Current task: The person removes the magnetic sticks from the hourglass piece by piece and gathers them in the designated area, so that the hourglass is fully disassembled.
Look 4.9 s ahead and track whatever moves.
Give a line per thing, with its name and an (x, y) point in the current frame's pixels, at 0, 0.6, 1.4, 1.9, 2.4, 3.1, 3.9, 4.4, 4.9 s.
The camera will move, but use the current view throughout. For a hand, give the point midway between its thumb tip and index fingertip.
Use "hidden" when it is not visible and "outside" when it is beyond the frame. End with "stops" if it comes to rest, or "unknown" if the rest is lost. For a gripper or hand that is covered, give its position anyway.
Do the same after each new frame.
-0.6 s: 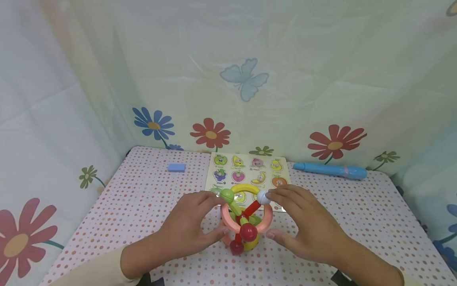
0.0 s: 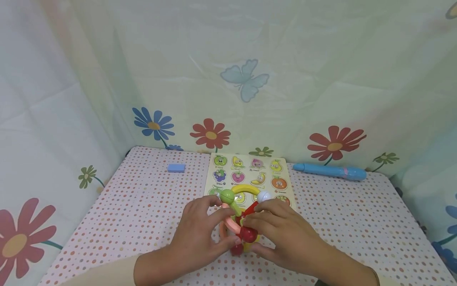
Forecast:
pink curved magnetic stick: (230, 222) (229, 220) (223, 216) (202, 209) (177, 202) (156, 204) (149, 207) stops
left hand: (248, 228) (250, 233) (242, 232) (218, 210) (191, 203) (169, 204) (162, 207) (185, 192) (229, 196)

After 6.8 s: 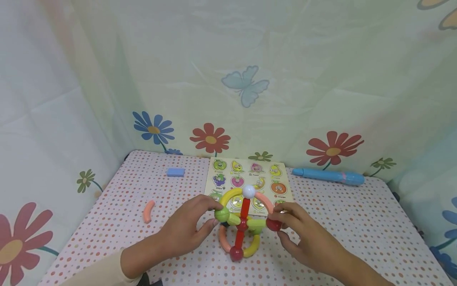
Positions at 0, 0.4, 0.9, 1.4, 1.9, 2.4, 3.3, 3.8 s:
pink curved magnetic stick: (266, 202) (261, 197) (253, 192) (249, 191) (250, 191) (253, 192) stops
red magnetic ball: (273, 223) (273, 216) (270, 207) (267, 202) (266, 202) (266, 202) (267, 203) (270, 204)
short green magnetic stick: (256, 224) (257, 220) (255, 216) stops
left hand: (231, 216) (229, 224) (231, 235) (235, 241) (235, 193) (254, 204) stops
right hand: (280, 228) (277, 221) (276, 213) (273, 207) (275, 202) (273, 204) (273, 205) (276, 205)

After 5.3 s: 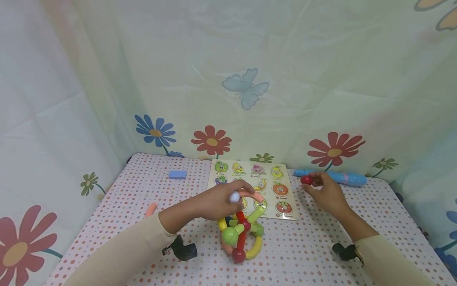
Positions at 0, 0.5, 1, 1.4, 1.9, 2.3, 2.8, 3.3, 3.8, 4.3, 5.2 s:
short green magnetic stick: (256, 214) (256, 214) (256, 215) (256, 215) (256, 215) (256, 214) (255, 215) (256, 215) (256, 215) (256, 216) (267, 216)
right hand: (317, 181) (315, 180) (312, 184) (313, 184) (303, 184) (286, 205) (272, 220) (264, 217) (264, 215) (263, 216) (271, 214)

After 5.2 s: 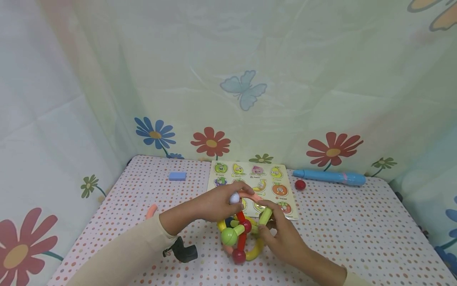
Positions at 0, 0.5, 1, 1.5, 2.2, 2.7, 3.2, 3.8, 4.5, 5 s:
short green magnetic stick: (266, 216) (288, 209) (306, 205) (319, 211) (316, 220) stops
right hand: (270, 214) (295, 207) (313, 205) (326, 212) (324, 220) (322, 224) (305, 212) (237, 246) (236, 244) (251, 239)

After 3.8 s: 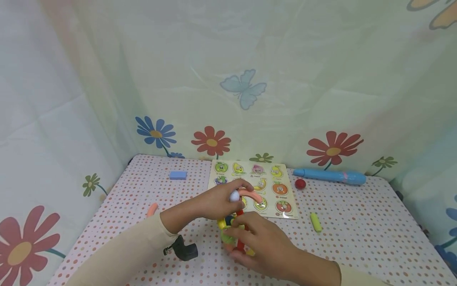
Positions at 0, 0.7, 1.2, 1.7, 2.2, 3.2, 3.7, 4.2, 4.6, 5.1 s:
magnetic stick hourglass structure: (235, 222) (234, 223) (239, 226) (242, 227) (244, 226) (240, 226) stops
pink curved magnetic stick: (251, 194) (251, 194) (246, 193) (231, 194) (229, 195) (224, 191) (225, 190) (224, 190) (223, 191) (210, 197)
left hand: (258, 199) (257, 199) (254, 199) (251, 203) (250, 202) (240, 198) (239, 200) (237, 202) (236, 203) (226, 198)
right hand: (237, 245) (236, 242) (251, 238) (270, 231) (281, 223) (251, 213) (243, 211) stops

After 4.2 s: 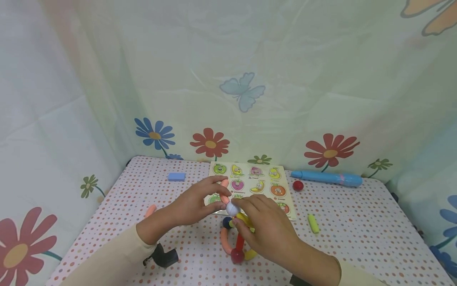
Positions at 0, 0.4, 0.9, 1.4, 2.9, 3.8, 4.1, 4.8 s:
pink curved magnetic stick: (224, 191) (223, 192) (210, 199) (189, 208) (156, 215) stops
left hand: (236, 204) (235, 205) (225, 199) (203, 208) (170, 214) (169, 216) (169, 213) (212, 209)

